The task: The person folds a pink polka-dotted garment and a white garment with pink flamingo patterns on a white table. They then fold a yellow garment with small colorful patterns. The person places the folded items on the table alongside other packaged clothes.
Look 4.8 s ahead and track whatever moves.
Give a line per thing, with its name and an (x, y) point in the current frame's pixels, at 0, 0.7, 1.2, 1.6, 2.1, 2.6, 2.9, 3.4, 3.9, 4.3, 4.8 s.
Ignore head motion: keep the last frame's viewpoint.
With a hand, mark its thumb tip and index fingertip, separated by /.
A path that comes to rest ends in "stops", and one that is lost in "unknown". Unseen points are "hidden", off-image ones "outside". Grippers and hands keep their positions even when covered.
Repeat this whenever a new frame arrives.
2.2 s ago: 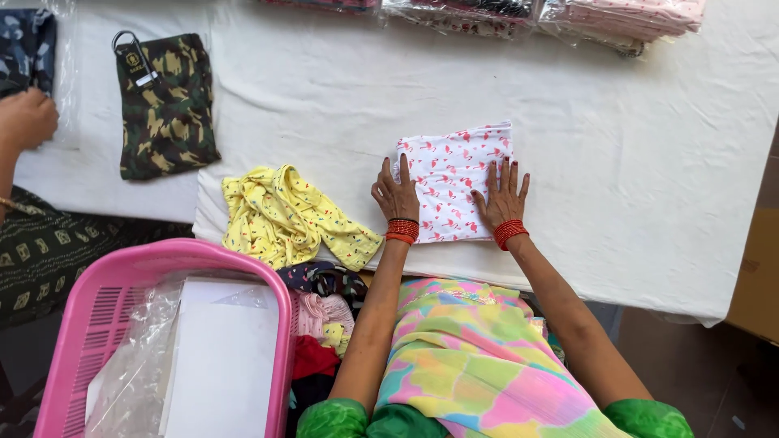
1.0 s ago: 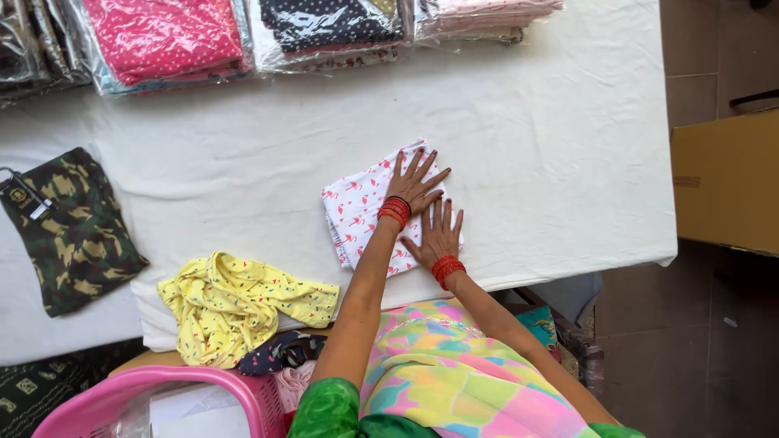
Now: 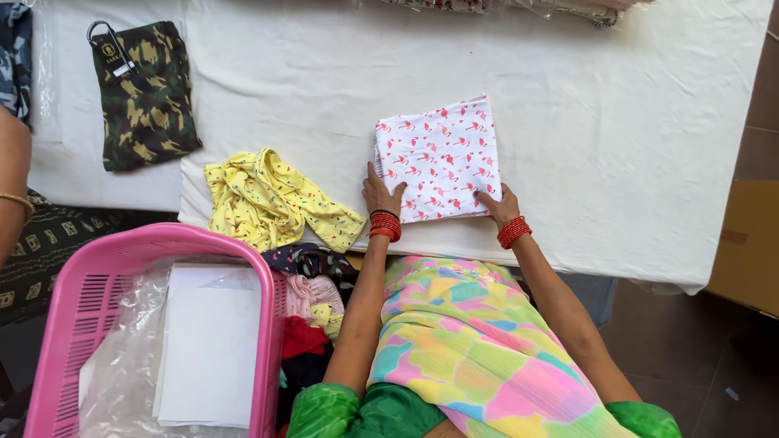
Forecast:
white garment with pink flamingo print: (438, 161) (490, 184) (501, 191) (557, 206) (738, 89) outside outside outside stops
yellow pants with colorful specks: (270, 203) (270, 203) (270, 203) (270, 203) (270, 203) (270, 203) (270, 203) (270, 203) (258, 181) (366, 159) (420, 173)
left hand: (404, 187)/(368, 164) (445, 203)/(423, 189) (427, 209)/(419, 196) (210, 271)/(188, 262) (312, 220)/(297, 202) (329, 261)/(315, 243) (296, 292)/(283, 280) (226, 304)/(207, 300) (287, 168)/(229, 179) (437, 185)/(429, 151) (365, 158)/(334, 148)
right hand: (476, 194)/(487, 190) (494, 215)/(493, 209) (488, 210)/(487, 203) (562, 207)/(557, 191) (738, 79)/(733, 65) outside (660, 32)/(656, 28) (613, 63)/(621, 59) (490, 194)/(493, 171) (495, 166)/(491, 154) (472, 197)/(483, 175)

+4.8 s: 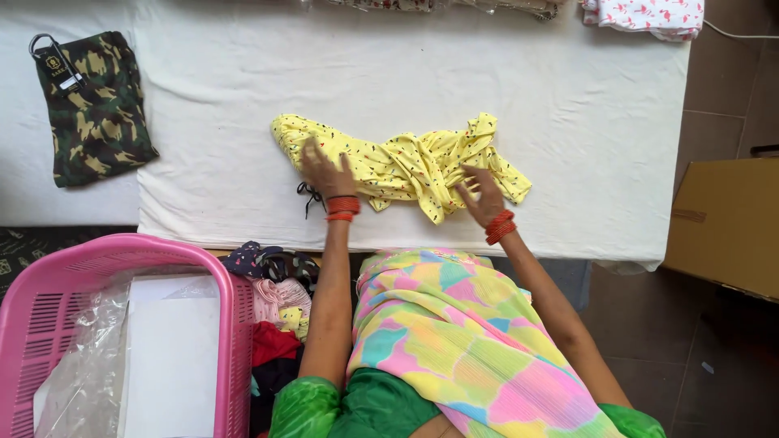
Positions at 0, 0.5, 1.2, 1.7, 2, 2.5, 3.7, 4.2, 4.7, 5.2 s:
yellow pants with colorful specks: (404, 167) (408, 154) (489, 146) (532, 131) (506, 76) (457, 92) (459, 27) (438, 1) (425, 17) (438, 18)
left hand: (348, 156)/(316, 147) (354, 138)/(346, 116) (486, 134)/(489, 91) (482, 135)/(519, 102) outside outside outside outside outside (4, 28)/outside
right hand: (456, 188)/(466, 165) (497, 160)/(488, 145) (549, 129)/(562, 110) (648, 18)/(683, 2) (619, 28)/(670, 2) (511, 61)/(523, 44) (450, 91)/(459, 61) (399, 123)/(396, 104) (419, 169)/(412, 158) (610, 166)/(608, 162)

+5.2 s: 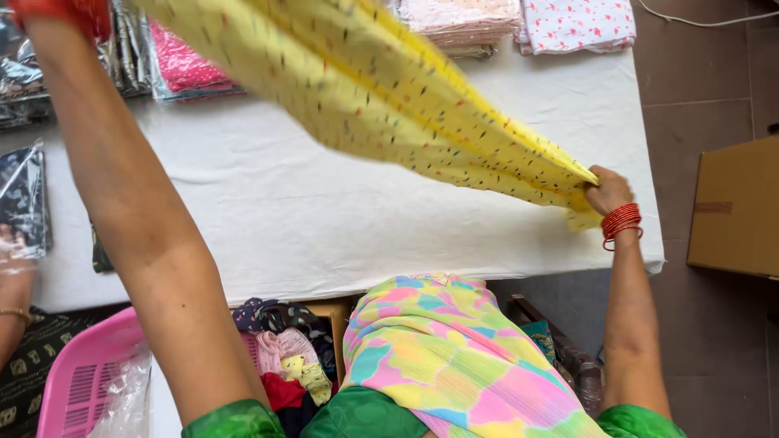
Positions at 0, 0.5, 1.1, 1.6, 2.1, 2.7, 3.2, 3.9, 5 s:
yellow pants with colorful specks: (383, 97) (405, 122) (432, 189) (427, 206) (434, 205) (429, 198) (425, 199) (432, 199) (433, 211)
left hand: (63, 176)/(63, 157) (221, 103)/(203, 87) (257, 254)/(245, 248) (239, 279)/(233, 272) (323, 259)/(307, 253) (371, 265)/(361, 248) (366, 250)/(364, 243) (357, 257)/(363, 253) (361, 223)/(366, 215)
right hand: (584, 183)/(582, 180) (601, 128)/(601, 125) (600, 199)/(596, 177) (612, 203)/(603, 193) (602, 191)/(617, 193) (605, 101)/(617, 110) unknown

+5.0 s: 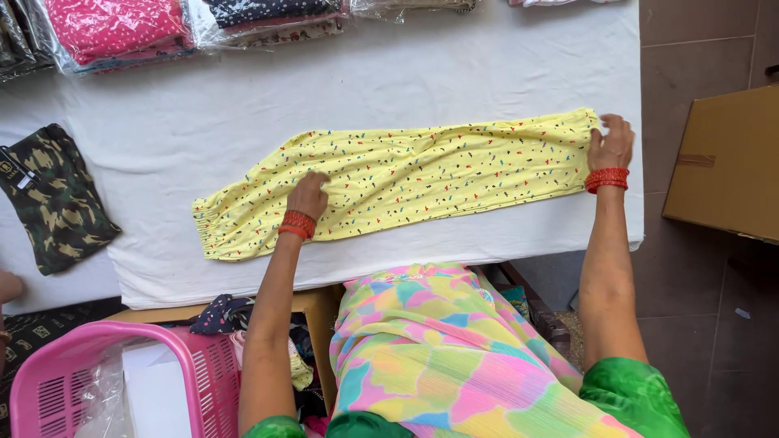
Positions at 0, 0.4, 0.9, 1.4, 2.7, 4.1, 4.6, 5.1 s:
left hand: (319, 192)/(326, 183) (314, 146)/(305, 138) (288, 146)/(297, 141) (289, 131)/(286, 125) (314, 241)/(309, 226) (325, 238)/(329, 233) (348, 195)/(338, 168) (358, 157)/(350, 132)
right hand: (594, 132)/(604, 119) (562, 126)/(568, 116) (576, 112)/(572, 109) (568, 117)/(567, 114) (599, 170)/(625, 168) (597, 175)/(603, 186) (422, 194)/(429, 160) (576, 118)/(574, 112)

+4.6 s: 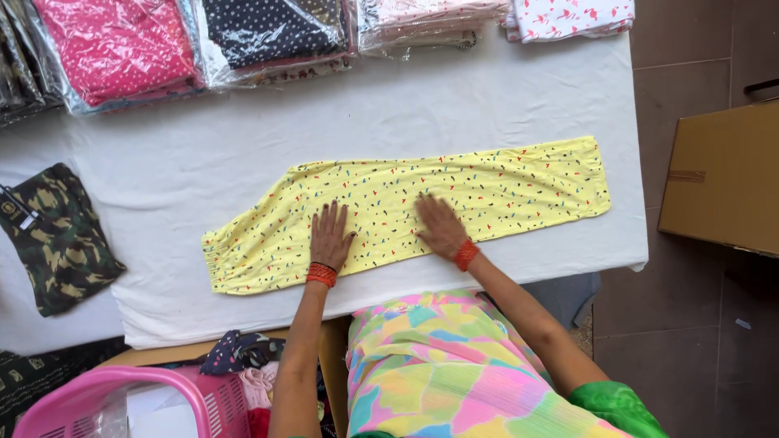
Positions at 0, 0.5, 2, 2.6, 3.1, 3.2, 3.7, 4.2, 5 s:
yellow pants with colorful specks: (404, 209) (403, 212) (402, 207) (402, 207) (402, 207) (402, 207) (397, 208) (340, 226) (328, 237)
left hand: (351, 229)/(340, 203) (360, 190)/(351, 165) (324, 189)/(311, 163) (272, 224)/(248, 213) (237, 191)/(215, 172) (241, 195)/(216, 177) (297, 221)/(292, 211) (280, 224)/(311, 211) (263, 231)/(259, 212)
right hand: (426, 225)/(433, 192) (577, 145)/(575, 139) (530, 154)/(569, 136) (576, 177)/(615, 166) (591, 181)/(628, 172) (601, 187)/(635, 186) (585, 181)/(600, 182) (312, 282)/(315, 262) (385, 266)/(386, 245)

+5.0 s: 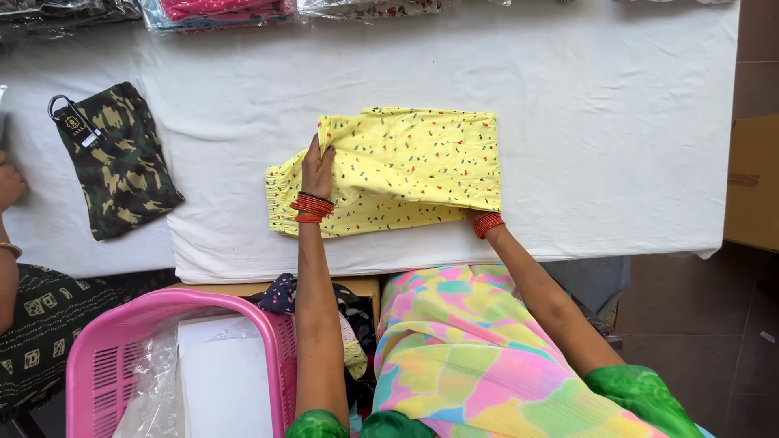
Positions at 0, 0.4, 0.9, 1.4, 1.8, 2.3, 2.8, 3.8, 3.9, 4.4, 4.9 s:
yellow pants with colorful specks: (396, 168) (448, 168) (495, 164) (478, 157) (478, 157) (478, 157) (478, 157) (478, 157) (478, 157) (474, 154) (470, 150)
left hand: (336, 149)/(332, 130) (381, 165)/(373, 143) (442, 193)/(409, 147) (414, 208)/(408, 162) (479, 180)/(465, 149) (395, 136)/(383, 112) (456, 213)/(460, 182) (414, 154)/(402, 135) (415, 146)/(407, 130) (415, 146)/(403, 140) (405, 143)/(389, 142)
right hand: (441, 211)/(443, 191) (510, 186)/(515, 164) (535, 192)/(543, 172) (540, 201)/(545, 185) (492, 208)/(495, 177) (547, 110)/(569, 81) (513, 187)/(548, 158) (542, 118)/(561, 90) (539, 118)/(548, 96) (547, 117)/(554, 102) (537, 109)/(549, 88)

